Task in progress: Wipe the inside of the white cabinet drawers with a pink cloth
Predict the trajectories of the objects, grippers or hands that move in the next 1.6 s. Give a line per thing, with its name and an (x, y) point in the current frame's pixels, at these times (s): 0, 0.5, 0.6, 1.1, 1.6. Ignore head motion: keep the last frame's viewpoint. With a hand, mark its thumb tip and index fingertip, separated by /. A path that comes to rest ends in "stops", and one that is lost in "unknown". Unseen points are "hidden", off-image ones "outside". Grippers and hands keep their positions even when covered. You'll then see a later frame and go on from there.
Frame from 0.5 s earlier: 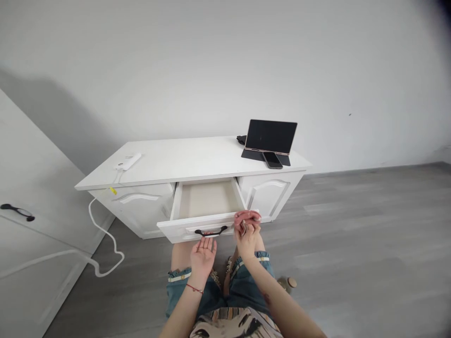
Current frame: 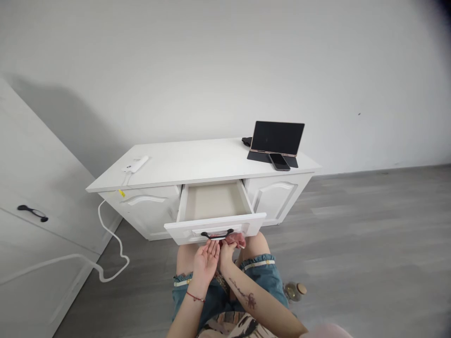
pink patterned cloth: (220, 231) (185, 240) (196, 235) (222, 230) (254, 223)
left hand: (209, 246)/(209, 239) (163, 259)/(160, 260) (168, 259)/(168, 257) (209, 238)/(206, 240) (215, 231)/(213, 230)

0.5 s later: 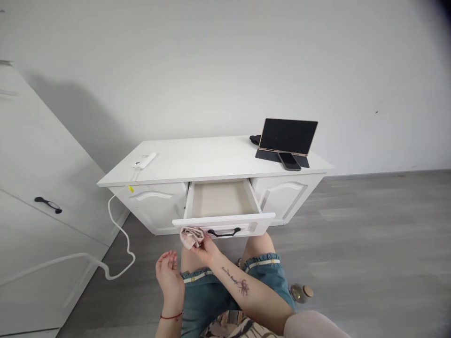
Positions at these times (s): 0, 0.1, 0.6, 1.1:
pink patterned cloth: (192, 237) (203, 233) (229, 229) (262, 223)
left hand: (170, 255)/(168, 255) (176, 255)/(175, 253) (216, 236)/(213, 238) (222, 229)/(220, 228)
right hand: (196, 233)/(196, 228) (201, 232)/(202, 228) (232, 233)/(229, 227) (266, 226)/(264, 222)

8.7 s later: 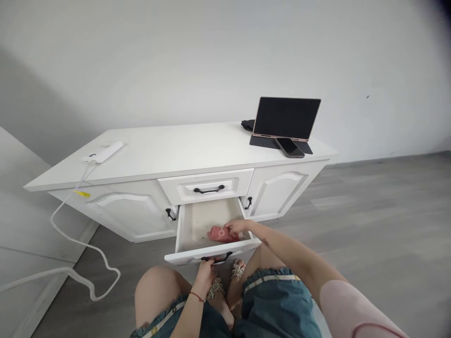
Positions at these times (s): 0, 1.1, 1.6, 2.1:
pink patterned cloth: (222, 234) (195, 254) (201, 256) (208, 259)
right hand: (233, 234)/(228, 235) (201, 270)/(196, 264) unknown

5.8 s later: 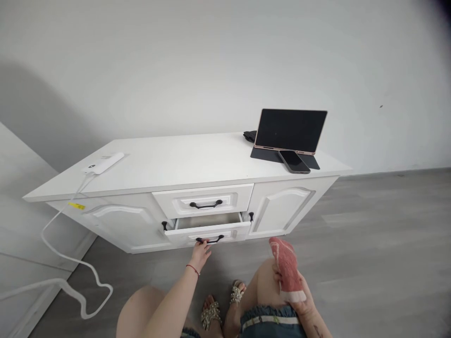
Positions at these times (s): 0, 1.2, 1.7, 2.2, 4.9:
pink patterned cloth: hidden (260, 269) (215, 336) (215, 320) hidden
white drawer with black handle: (204, 201) (204, 201) (204, 201) (204, 201) (204, 228)
white drawer with black handle: (209, 234) (199, 253) stops
left hand: (207, 240)/(204, 241) (222, 264)/(223, 262) unknown

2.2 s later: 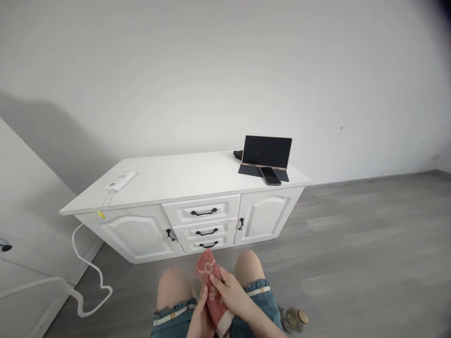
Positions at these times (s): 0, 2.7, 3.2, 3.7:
pink patterned cloth: (214, 289) hidden (236, 294) (204, 218)
white drawer with black handle: (203, 209) (204, 230) (205, 247) (204, 255)
left hand: (204, 283)/(214, 272) (201, 236)/(199, 238) (202, 253)/(199, 256) (201, 261)/(199, 264)

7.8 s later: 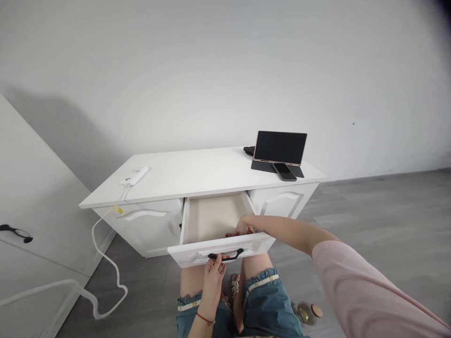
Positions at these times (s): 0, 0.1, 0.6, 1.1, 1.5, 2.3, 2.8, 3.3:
pink patterned cloth: hidden (234, 234) (172, 263) (233, 245) (261, 241) (239, 260) (195, 251) (251, 239)
left hand: (221, 255)/(217, 262) (221, 255)/(217, 261) (221, 258)/(215, 261) (219, 257)/(215, 260) (222, 255)/(218, 259) (212, 265)/(210, 264) (181, 290)/(180, 286) (216, 253)/(217, 251)

